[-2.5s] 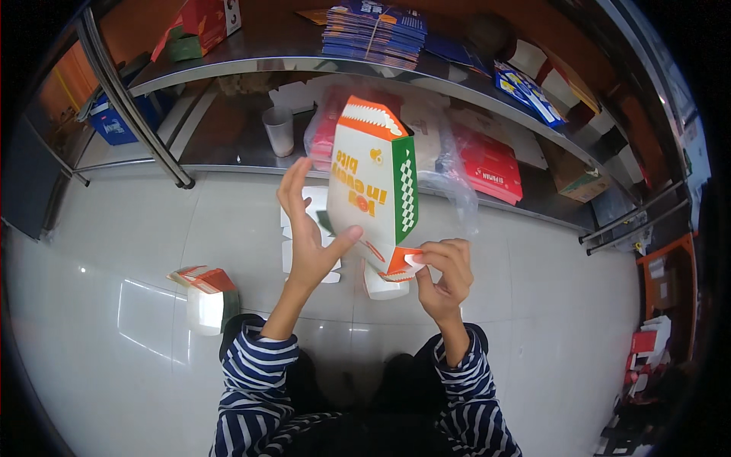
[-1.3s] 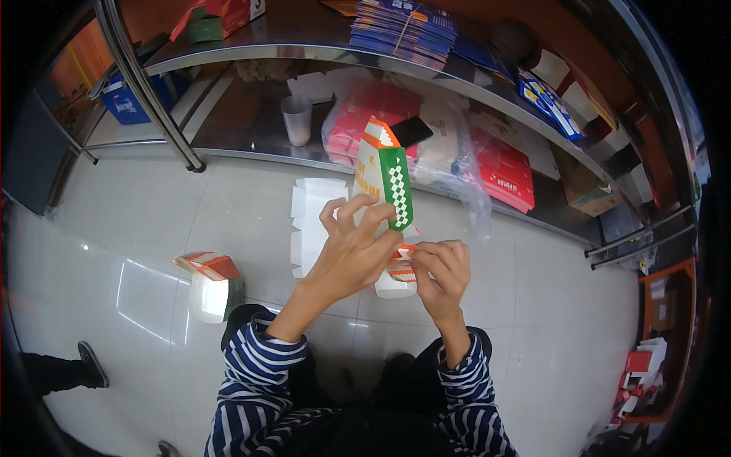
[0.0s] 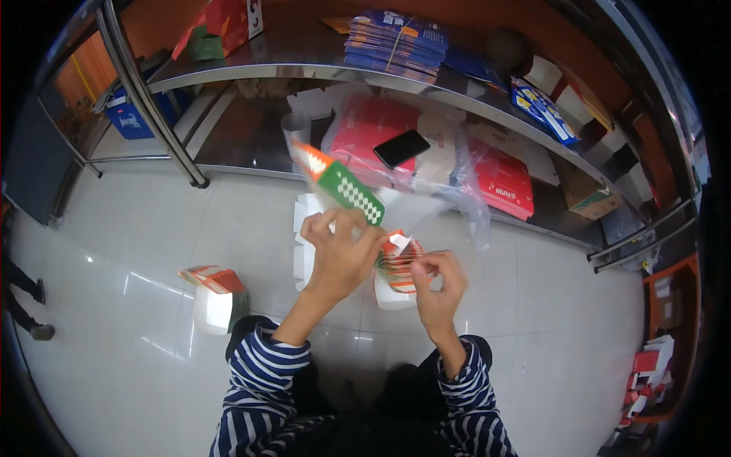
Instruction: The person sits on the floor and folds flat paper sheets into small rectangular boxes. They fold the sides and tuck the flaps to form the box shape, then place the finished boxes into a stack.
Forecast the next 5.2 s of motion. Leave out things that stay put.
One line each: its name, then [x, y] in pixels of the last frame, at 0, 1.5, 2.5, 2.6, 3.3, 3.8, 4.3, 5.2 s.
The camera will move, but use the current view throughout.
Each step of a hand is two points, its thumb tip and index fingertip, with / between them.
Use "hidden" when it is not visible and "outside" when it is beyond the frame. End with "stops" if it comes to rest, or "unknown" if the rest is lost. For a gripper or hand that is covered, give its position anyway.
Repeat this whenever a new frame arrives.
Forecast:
printed paper clamshell box (orange, green, yellow): [360, 203] [382, 242] [377, 241] [377, 241] [360, 236] [372, 252] [409, 257] [376, 274]
left hand: [380, 242]/[380, 238] [393, 258]/[394, 249] [398, 257]/[399, 245] [399, 259]/[401, 247] [403, 260]/[402, 244] [415, 276]/[423, 257] [390, 319]/[407, 234] [366, 279]/[354, 255]
right hand: [407, 261]/[417, 253] [400, 258]/[405, 254] [412, 253]/[411, 248] [413, 253]/[412, 249] [410, 259]/[409, 254] [418, 240]/[418, 239] [382, 275]/[372, 275] [444, 253]/[441, 224]

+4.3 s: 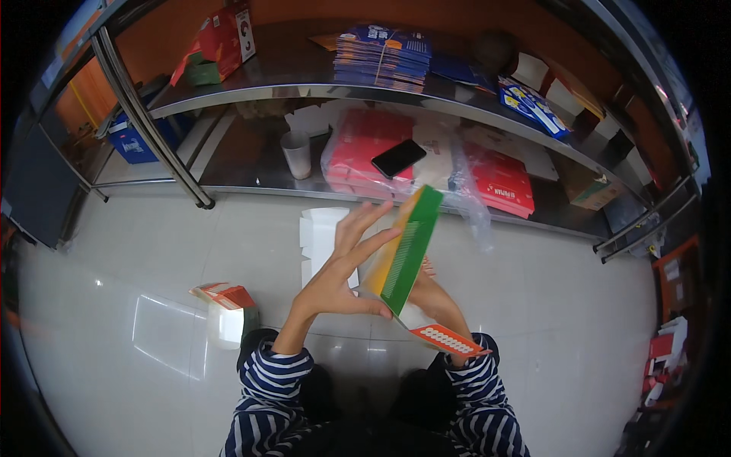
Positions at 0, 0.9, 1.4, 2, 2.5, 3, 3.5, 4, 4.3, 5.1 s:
printed paper clamshell box (orange, green, yellow): [409, 260] [379, 280] [398, 274] [391, 264] [369, 233] [365, 221] [394, 237] [385, 258] [380, 271] [401, 267]
left hand: [393, 319]/[403, 237] [369, 284]/[356, 262] [373, 250]/[366, 228] [401, 273]/[401, 265] [393, 276]/[399, 270] [393, 278]/[395, 272] [361, 278]/[370, 228] [367, 269]/[360, 256] [380, 282]/[378, 267] [392, 288]/[401, 282]
right hand: [385, 281]/[376, 282] [444, 254]/[439, 227] [439, 245]/[433, 239] [418, 259]/[417, 251] [410, 272]/[403, 259] [409, 282]/[402, 251] [438, 265]/[439, 244] [436, 258]/[431, 245] [395, 271]/[397, 262] [403, 280]/[399, 278]

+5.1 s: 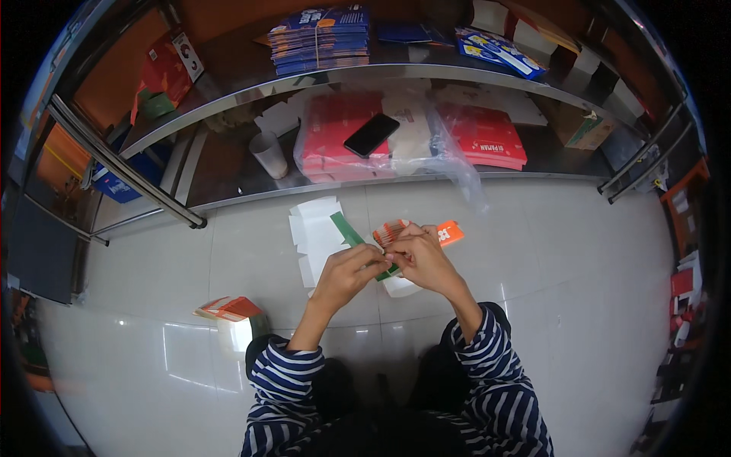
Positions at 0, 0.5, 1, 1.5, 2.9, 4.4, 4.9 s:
printed paper clamshell box (orange, green, yellow): [386, 249] [386, 255] [388, 247] [387, 236] [366, 258] [377, 229] [373, 207]
left hand: [380, 273]/[387, 265] [375, 271]/[382, 265] [383, 262]/[382, 243] [375, 265]/[380, 258] [349, 232]/[340, 223] [376, 273]/[375, 251] [327, 226]/[311, 193]
right hand: [392, 261]/[388, 260] [390, 273]/[389, 267] [392, 271]/[393, 261] [390, 268]/[388, 261] [388, 239]/[387, 231] [383, 257]/[385, 248] [406, 246]/[402, 236]

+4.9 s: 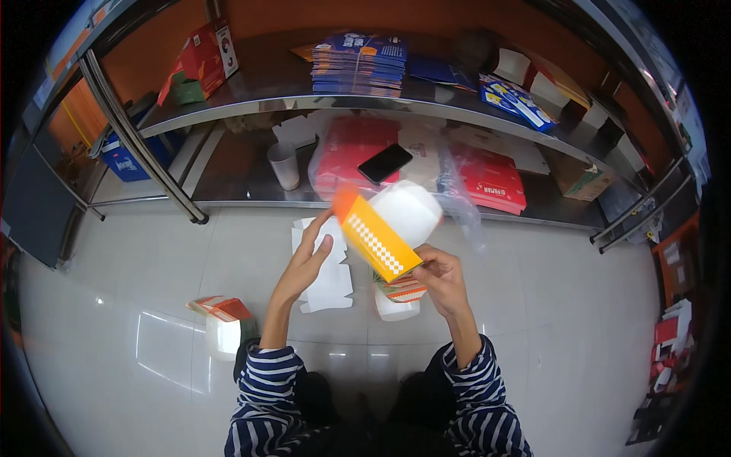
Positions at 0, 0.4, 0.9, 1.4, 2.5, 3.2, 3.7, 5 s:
printed paper clamshell box (orange, green, yellow): [386, 231] [348, 265] [309, 255] [322, 264] [370, 267] [372, 235] [376, 235] [370, 221]
left hand: [340, 242]/[328, 209] [323, 242]/[323, 225] [317, 232]/[304, 224] [329, 245]/[325, 231] [373, 269]/[376, 252] [374, 282]/[376, 270] [372, 282]/[375, 272] [345, 231]/[331, 205]
right hand: [411, 270]/[409, 261] [399, 281]/[387, 270] [376, 181]/[384, 167] [360, 208]/[353, 212] [403, 266]/[405, 260] [394, 274]/[390, 263] [391, 275]/[388, 263] [376, 293]/[375, 285]

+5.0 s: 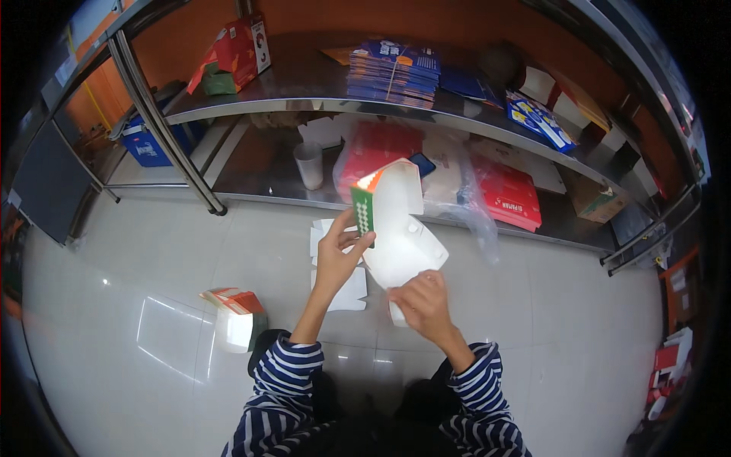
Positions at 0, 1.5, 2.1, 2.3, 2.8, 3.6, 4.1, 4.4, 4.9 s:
printed paper clamshell box (orange, green, yellow): [395, 226] [425, 330] [448, 339] [437, 328] [419, 308] [414, 298] [414, 301] [413, 310] [413, 310]
flat die-cut paper box sheet: [339, 265] [339, 265] [339, 265] [339, 265] [339, 265] [339, 265] [339, 265] [337, 264] [337, 249]
left hand: [371, 234]/[358, 208] [412, 298]/[411, 271] [438, 298]/[437, 273] [436, 283]/[438, 272] [435, 279]/[436, 272] [429, 282]/[428, 271] [343, 310]/[341, 289] [340, 297]/[341, 292] [336, 263]/[328, 259]
right hand: [395, 297]/[396, 289] [474, 295]/[472, 287] [492, 330]/[481, 324] [486, 320]/[471, 314] [458, 300]/[447, 293] [398, 314]/[396, 304] [401, 316]/[398, 303] [409, 324]/[407, 321] [394, 295]/[391, 295]

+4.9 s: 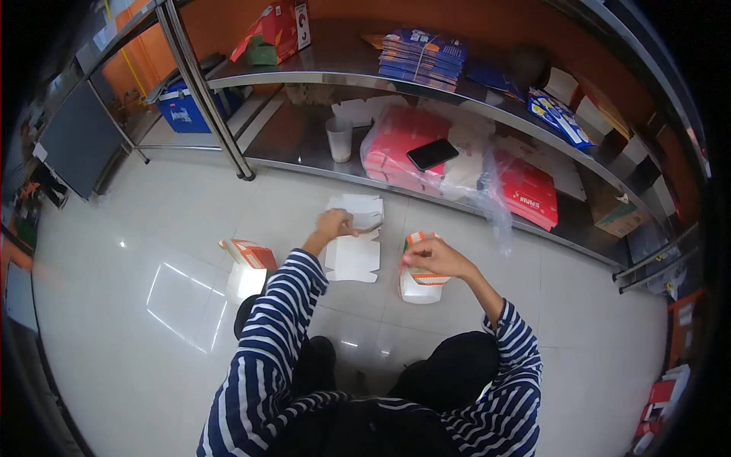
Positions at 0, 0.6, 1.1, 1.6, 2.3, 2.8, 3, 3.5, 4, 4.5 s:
flat die-cut paper box sheet: [356, 215] [348, 207] [364, 193] [400, 211] [427, 202] [431, 198] [429, 195] [404, 200] [408, 217] [414, 219]
left hand: [354, 232]/[347, 228] [339, 210]/[328, 211] [349, 175]/[349, 163] [384, 204]/[382, 185] [406, 247]/[419, 230] [410, 254]/[418, 233] [406, 254]/[417, 236] [380, 217]/[382, 208] [402, 233]/[407, 221] [377, 214]/[374, 209]
right hand: [404, 261]/[402, 263] [371, 225]/[372, 219] [387, 196]/[393, 182] [413, 226]/[419, 215] [431, 253]/[430, 244] [426, 252]/[426, 243] [422, 253]/[423, 241] [441, 240]/[449, 224] [431, 247]/[434, 235] [407, 234]/[408, 231]

